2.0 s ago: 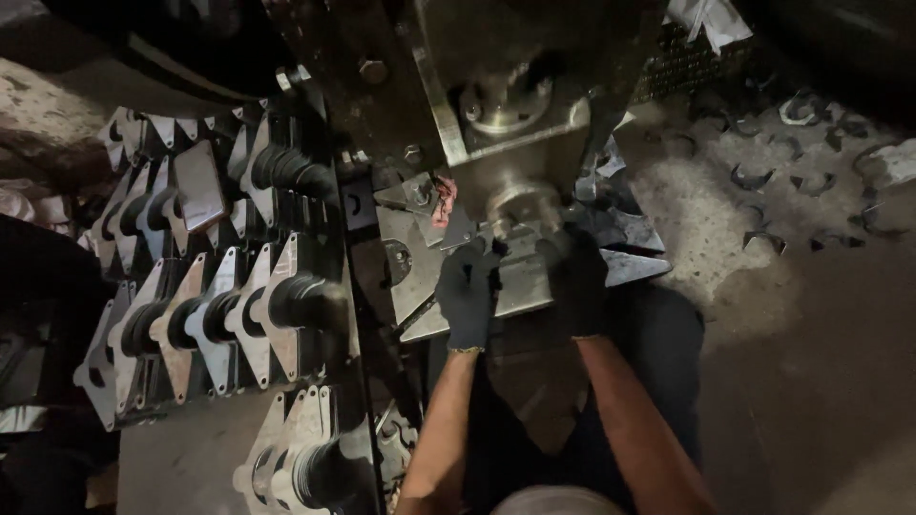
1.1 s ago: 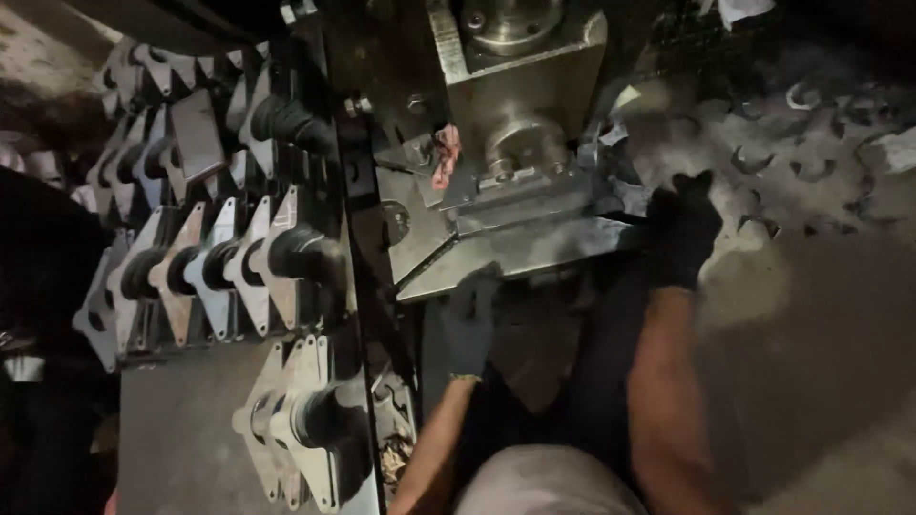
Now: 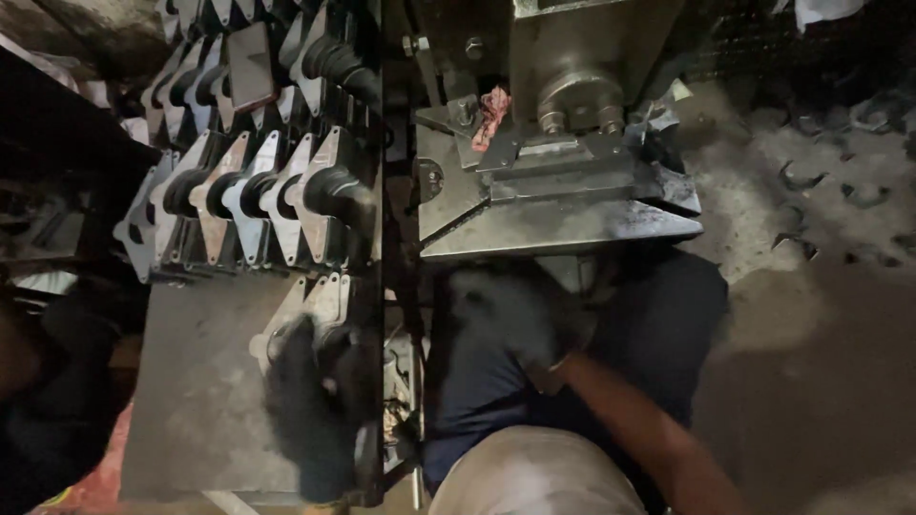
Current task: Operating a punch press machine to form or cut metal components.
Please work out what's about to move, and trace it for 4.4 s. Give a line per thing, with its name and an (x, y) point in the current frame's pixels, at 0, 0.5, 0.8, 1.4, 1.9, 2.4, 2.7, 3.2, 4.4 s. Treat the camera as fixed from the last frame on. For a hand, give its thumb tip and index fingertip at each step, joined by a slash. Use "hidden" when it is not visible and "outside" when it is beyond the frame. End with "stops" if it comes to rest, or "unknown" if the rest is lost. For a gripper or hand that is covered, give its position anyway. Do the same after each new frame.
stack of flat metal plates: (321, 358) (321, 358) (325, 334) (332, 333) (343, 337) (394, 325) (439, 269) (435, 207) (434, 179)
left hand: (357, 355)/(323, 322) (308, 365)/(275, 346) (328, 356)/(272, 320) (332, 326)/(299, 293) (341, 324)/(303, 297) (390, 314)/(353, 279) (428, 257)/(407, 222) (433, 198)/(420, 179) (450, 152)/(417, 125)
right hand: (460, 298)/(458, 283) (365, 445)/(363, 369) (376, 426)/(379, 365) (376, 470)/(378, 383) (379, 398)/(396, 393) (422, 378)/(415, 384) (465, 323)/(461, 317) (459, 245)/(450, 241) (473, 284)/(471, 267)

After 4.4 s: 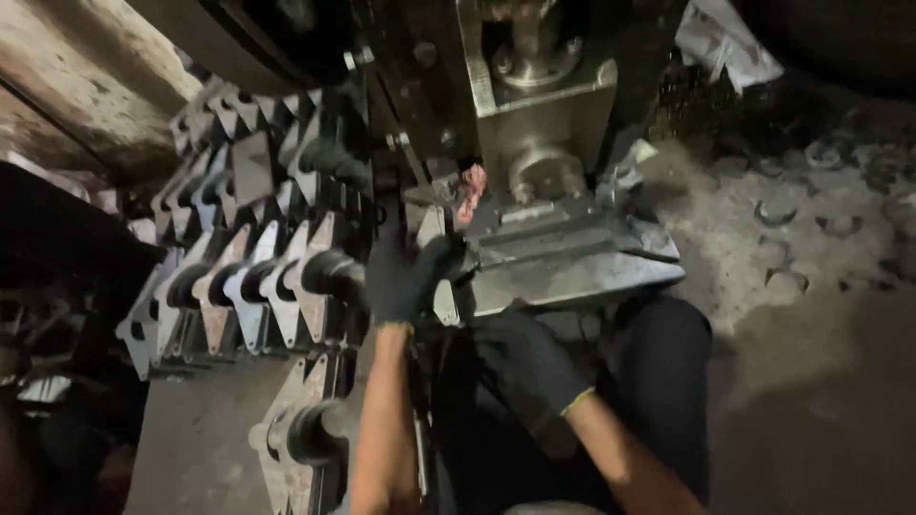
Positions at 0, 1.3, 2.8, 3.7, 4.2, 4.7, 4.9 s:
notched metal bracket plate: hidden hidden (503, 296) (500, 256) (509, 259) (513, 260) (520, 253)
left hand: (444, 241)/(412, 219) (396, 277)/(393, 260) (488, 278)/(480, 296) (537, 345)/(521, 321) (556, 391)/(556, 372) (546, 399)/(540, 384) (548, 418)/(539, 402)
right hand: (477, 363)/(474, 346) (441, 332)/(454, 291) (541, 348)/(524, 318) (528, 272)/(526, 270) (532, 263)/(526, 268) (535, 267)/(522, 273) (540, 256)/(531, 272)

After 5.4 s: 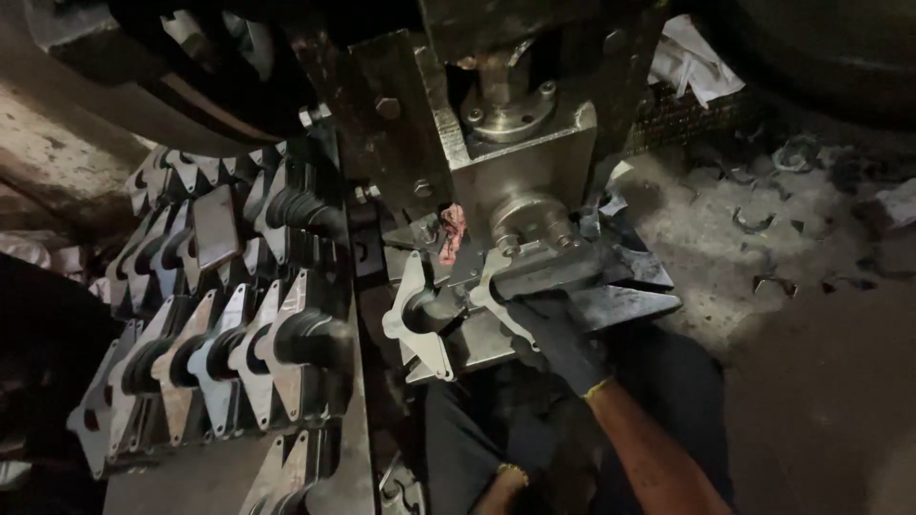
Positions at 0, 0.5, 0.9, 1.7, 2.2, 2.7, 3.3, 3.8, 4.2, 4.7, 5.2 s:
notched metal bracket plate: (490, 298) (491, 304) (484, 297) (484, 297) (488, 306) (491, 316) (508, 338) (550, 288) (551, 300) (556, 293) (549, 287)
left hand: (551, 438)/(539, 432) (559, 422)/(543, 408) (553, 430)/(545, 414) (557, 412)/(542, 396) (555, 468)/(545, 455) (535, 409)/(523, 384) (503, 338)/(496, 327) (521, 347)/(515, 322) (512, 353)/(509, 333) (525, 378)/(517, 368) (555, 292)/(567, 259)
right hand: (511, 308)/(505, 322) (510, 315)/(505, 331) (504, 309)/(502, 333) (507, 303)/(499, 312) (512, 319)/(503, 327) (521, 338)/(514, 316) (553, 328)/(562, 286) (529, 338)/(528, 323) (525, 335)/(525, 323) (530, 327)/(523, 312) (566, 306)/(568, 281)

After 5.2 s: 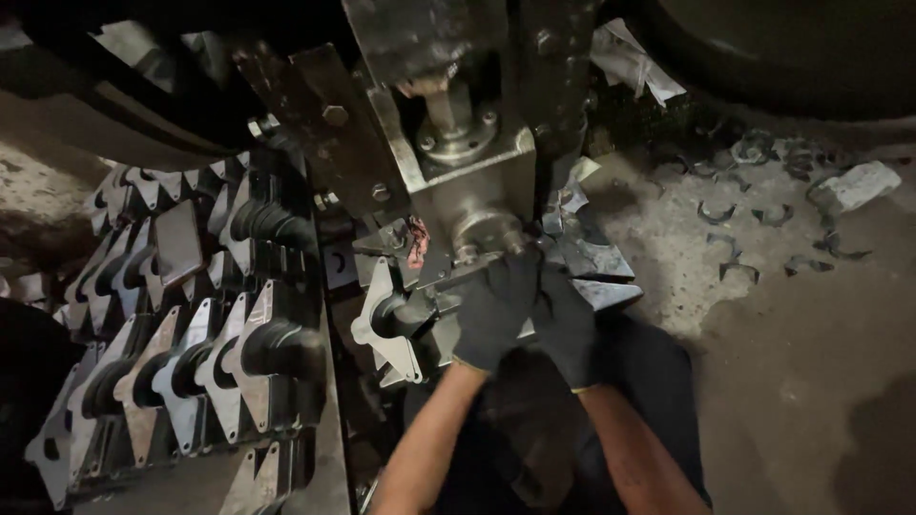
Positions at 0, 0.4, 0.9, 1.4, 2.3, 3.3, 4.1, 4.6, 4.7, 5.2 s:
notched metal bracket plate: (515, 279) (487, 278) (485, 268) (482, 277) hidden hidden hidden hidden hidden hidden
notched metal bracket plate: hidden hidden hidden hidden (423, 329) (454, 311) (472, 288) (486, 333) (499, 320) (522, 285)
left hand: (521, 283)/(528, 250) (483, 312)/(465, 292) (462, 304)/(455, 292) (455, 310)/(452, 299) (399, 316)/(391, 321) (503, 399)/(501, 386) (485, 312)/(465, 287) (460, 327)/(465, 317) (472, 324)/(484, 324) (491, 355)/(493, 338)
right hand: (534, 296)/(533, 271) (511, 318)/(506, 278) (517, 282)/(511, 261) (508, 283)/(509, 262) (536, 332)/(524, 312) (486, 326)/(486, 317) (517, 318)/(498, 294) (513, 325)/(502, 320) (511, 330)/(501, 330) (505, 321)/(493, 310)

